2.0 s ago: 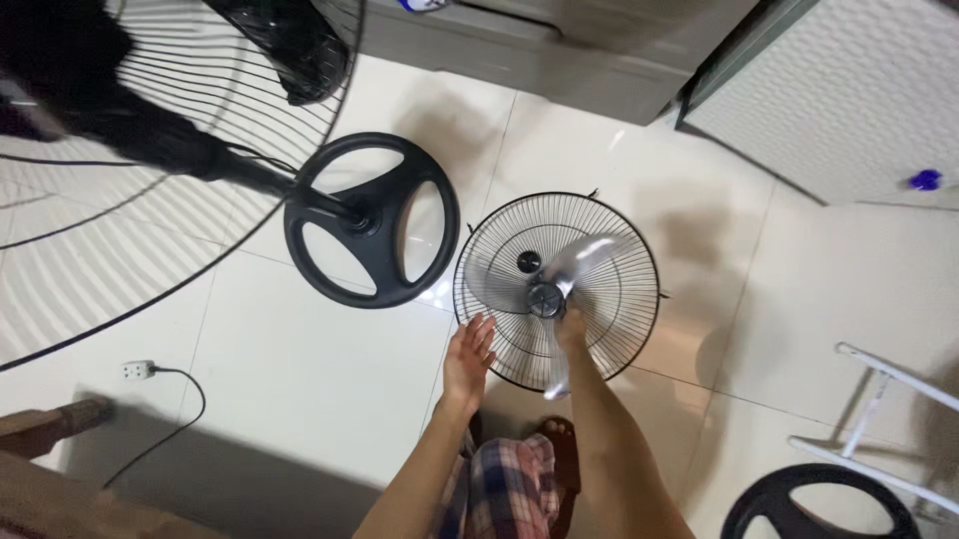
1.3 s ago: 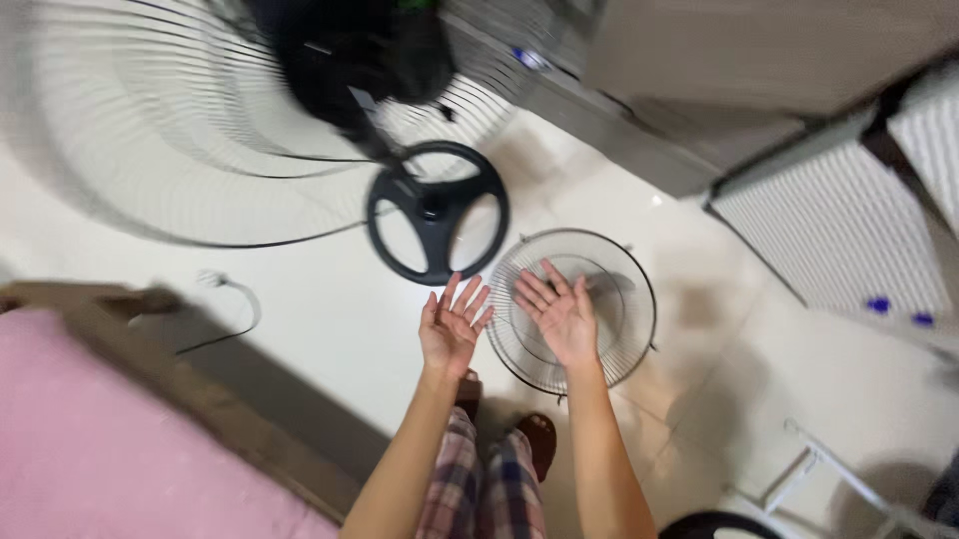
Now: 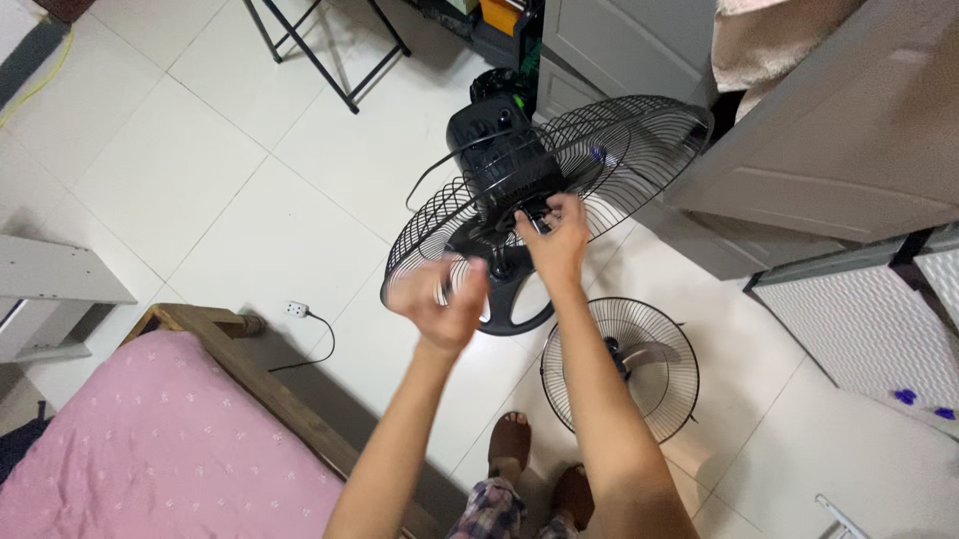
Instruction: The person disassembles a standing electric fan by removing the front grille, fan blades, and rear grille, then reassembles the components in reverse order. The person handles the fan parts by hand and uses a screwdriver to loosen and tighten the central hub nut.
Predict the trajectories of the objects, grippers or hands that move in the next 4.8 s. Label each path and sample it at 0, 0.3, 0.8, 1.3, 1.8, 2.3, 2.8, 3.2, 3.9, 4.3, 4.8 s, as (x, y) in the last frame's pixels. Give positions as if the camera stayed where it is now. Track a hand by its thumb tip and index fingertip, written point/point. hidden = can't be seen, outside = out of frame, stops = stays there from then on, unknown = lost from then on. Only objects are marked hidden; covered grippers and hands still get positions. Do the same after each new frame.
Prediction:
black plastic grille lock nut: (535, 219) (531, 218) (523, 217) (519, 216) (522, 214) (520, 225) (525, 223) (521, 212) (518, 208) (519, 213) (526, 214)
left hand: (479, 259)/(481, 263) (402, 231)/(405, 212) (406, 218)/(404, 206) (396, 206)/(403, 200) (399, 197)/(399, 207) (397, 203)/(403, 212) (399, 217)/(402, 207) (402, 219)/(404, 209) (393, 205)/(395, 200) (404, 224)/(378, 199) (491, 251)/(499, 248)
right hand: (519, 215)/(549, 202) (518, 220)/(542, 219) (537, 211)/(547, 219) (535, 212)/(545, 219) (543, 231)/(543, 213) (497, 226)/(536, 206) (546, 245)/(522, 228) (551, 209)/(518, 214) (592, 198)/(556, 204) (543, 200)/(533, 215) (595, 203)/(584, 199)

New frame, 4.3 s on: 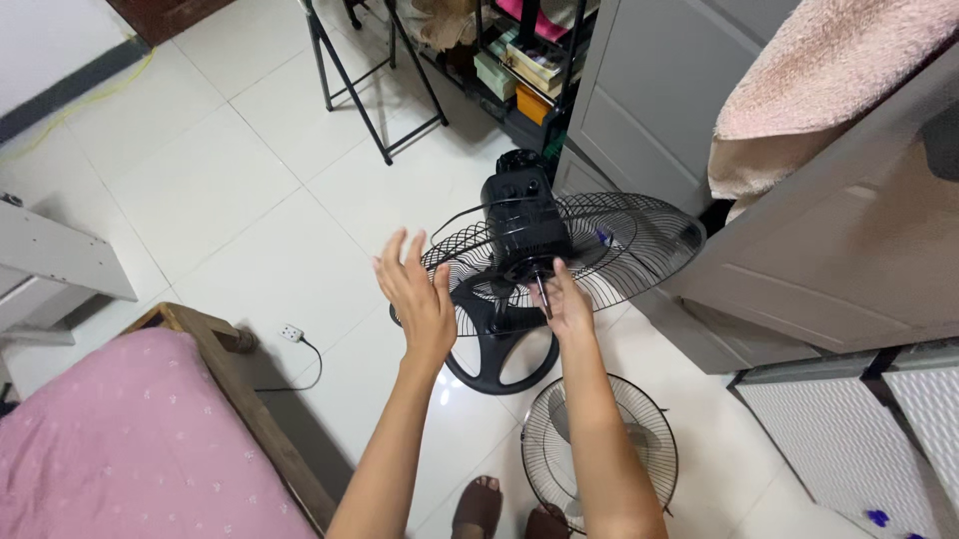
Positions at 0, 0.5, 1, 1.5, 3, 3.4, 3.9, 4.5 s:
black wire rear fan grille: (548, 262) (548, 262) (548, 262) (548, 262) (553, 263) (559, 262) (566, 273) (611, 398)
black plastic grille lock nut: (535, 269) (542, 272) (540, 266) (537, 268) (543, 268) (551, 271) (583, 318) (610, 429)
left hand: (442, 260)/(425, 235) (504, 299)/(512, 298) (513, 273)/(536, 271) (516, 271)/(536, 269) (451, 263)/(459, 236) (437, 269)/(447, 235) (438, 255)/(433, 224) (489, 374)/(487, 360)
right hand: (559, 262)/(548, 274) (605, 272)/(596, 267) (608, 264)/(581, 262) (613, 272)/(577, 280) (561, 263)/(541, 271) (561, 274)/(576, 261) (564, 314)/(595, 305) (600, 432)/(622, 426)

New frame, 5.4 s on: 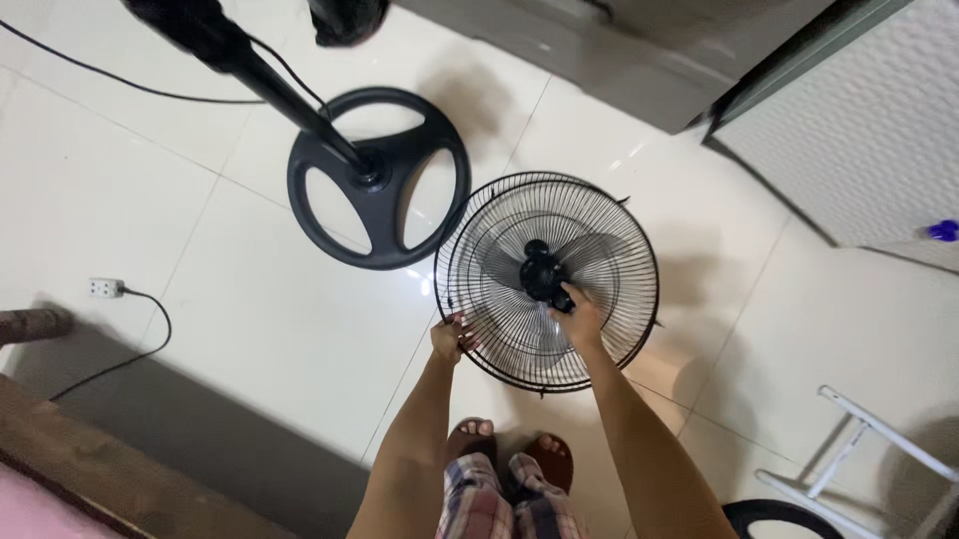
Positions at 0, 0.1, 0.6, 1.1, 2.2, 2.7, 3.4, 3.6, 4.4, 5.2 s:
black plastic grille lock nut: (562, 298) (554, 293) (543, 291) hidden hidden hidden hidden hidden hidden hidden
black pedestal fan stand with motor: (247, 67) (247, 67) (247, 67) (247, 67) (264, 113) (197, 129) (214, 124) (225, 121) (280, 127) (420, 267)
left hand: (461, 310)/(467, 308) (456, 307)/(462, 306) (428, 309)/(447, 300) (106, 314)/(148, 262) (136, 84)/(140, 49) outside outside outside (29, 263)/(48, 215) unknown
right hand: (542, 308)/(561, 274) (533, 301)/(555, 268) (533, 295)/(536, 284) (226, 344)/(244, 280) outside outside (42, 223)/(39, 258) outside/(64, 259) outside unknown

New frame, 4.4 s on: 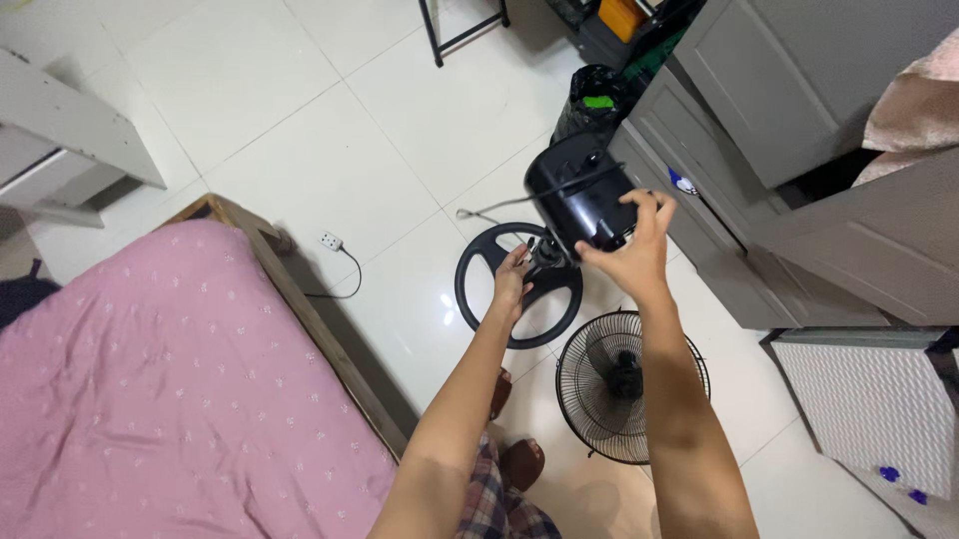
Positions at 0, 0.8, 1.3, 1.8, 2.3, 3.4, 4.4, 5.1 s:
black pedestal fan stand with motor: (569, 225) (528, 145) stops
black pedestal fan with blades: hidden outside outside outside outside outside (360, 274) (239, 60)
black wire front fan grille with clips: hidden hidden outside outside outside outside (239, 431) (157, 87)
left hand: (525, 263)/(525, 243) (853, 413)/(906, 418) outside outside outside (606, 481)/(643, 488) (83, 201)/(142, 198) outside/(23, 23)
right hand: (581, 248)/(624, 199) outside outside outside outside outside (560, 313)/(543, 293) outside

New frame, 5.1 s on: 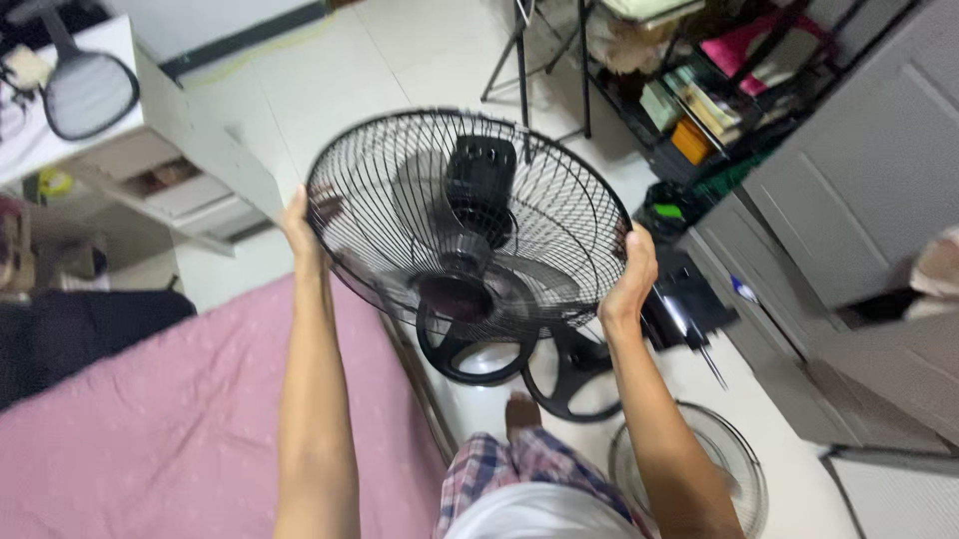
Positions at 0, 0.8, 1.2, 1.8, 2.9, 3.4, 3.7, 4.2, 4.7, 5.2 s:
black pedestal fan with blades: (474, 232) (481, 131) (484, 127) (482, 137) (488, 114) (504, 123) (513, 117) (511, 117) (527, 78) (533, 76)
black wire front fan grille with clips: (456, 281) (474, 157) (483, 156) (489, 163) (474, 122) (502, 160) (504, 149) (502, 146) (505, 160) (504, 169)
left hand: (297, 188)/(322, 187) (381, 119)/(395, 118) (392, 121)/(401, 118) (390, 165)/(403, 163) (380, 120)/(377, 115) (563, 99)/(563, 77) (562, 93)/(562, 76) (550, 82)/(550, 67) (554, 81)/(558, 65) (546, 84)/(551, 68)
right hand: (639, 237)/(623, 222) (600, 137)/(597, 133) (619, 121)/(629, 122) (405, 124)/(408, 121) (454, 96)/(459, 106) (639, 193)/(633, 194) (628, 168)/(622, 181) (650, 171)/(631, 175) (641, 205)/(640, 199) (593, 223)/(578, 214)

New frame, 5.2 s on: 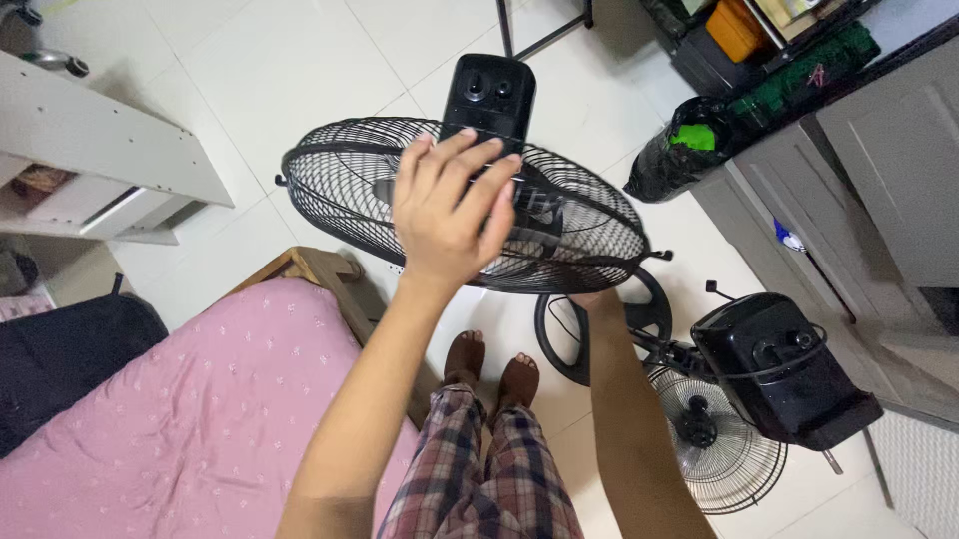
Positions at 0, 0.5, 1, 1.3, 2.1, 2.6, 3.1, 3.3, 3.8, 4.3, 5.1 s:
black pedestal fan stand with motor: (742, 367) (742, 367) (742, 367) (742, 367) (742, 367) (742, 367) (742, 367) (742, 367) (742, 367) (742, 358) (813, 296)
black pedestal fan with blades: (479, 183) (494, 169) (440, 167) (400, 183) (433, 172) (471, 160) (481, 163) stops
black wire front fan grille with clips: (462, 237) (455, 217) (439, 222) (408, 233) (469, 224) (470, 216) (441, 234) (429, 233) (457, 439) (532, 461) (545, 400)
left hand: (506, 182)/(513, 158) (487, 143)/(496, 127) (484, 143)/(493, 113) (334, 267)/(309, 256) (392, 218)/(414, 211) (361, 215)/(371, 208) (359, 225)/(377, 199) (353, 228)/(379, 211) (321, 367)/(360, 352) (417, 473)/(416, 413) (484, 424)/(456, 393)
right hand: (593, 241)/(573, 228) (560, 249)/(567, 230) (532, 271)/(537, 269) (360, 184)/(361, 116) (390, 192)/(419, 123) (382, 176)/(410, 104) (585, 154)/(619, 100) (547, 182)/(589, 112) (629, 394)/(614, 375) (711, 397)/(733, 380) (750, 306)/(774, 300)

